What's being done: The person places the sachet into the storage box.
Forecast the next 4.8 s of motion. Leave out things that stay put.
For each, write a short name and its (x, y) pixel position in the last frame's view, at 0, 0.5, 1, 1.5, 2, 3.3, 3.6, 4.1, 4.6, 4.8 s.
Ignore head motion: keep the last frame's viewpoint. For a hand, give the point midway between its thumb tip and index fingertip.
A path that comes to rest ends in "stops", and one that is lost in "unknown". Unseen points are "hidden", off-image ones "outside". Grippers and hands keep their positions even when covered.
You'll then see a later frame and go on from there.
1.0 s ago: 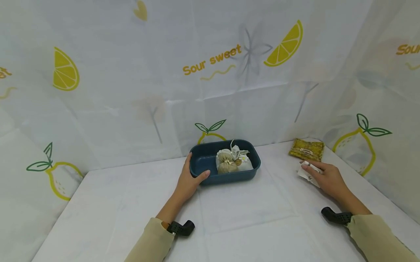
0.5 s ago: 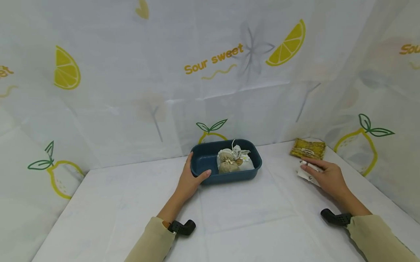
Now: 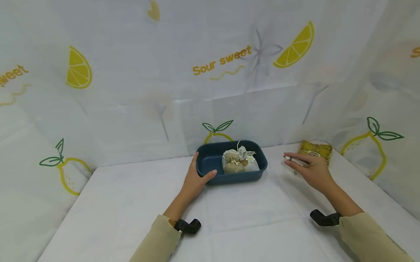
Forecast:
small white patterned sachet: (296, 164) (276, 151) (239, 144) (213, 154) (209, 162) (214, 170) stops
right hand: (292, 160) (270, 147) (236, 142) (210, 152) (206, 163) (246, 143) (269, 137) (301, 137) (312, 143) (315, 146)

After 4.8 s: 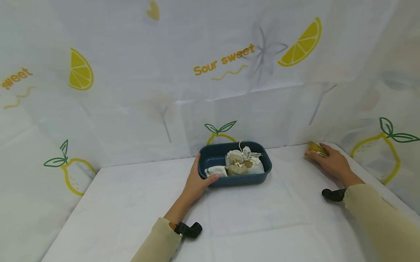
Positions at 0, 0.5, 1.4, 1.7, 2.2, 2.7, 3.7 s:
yellow patterned sachet: (318, 150) (318, 152) (303, 149) (281, 140) (236, 147) (213, 157) (210, 169)
right hand: (322, 147) (321, 152) (304, 148) (282, 139) (238, 147) (217, 160) (215, 169)

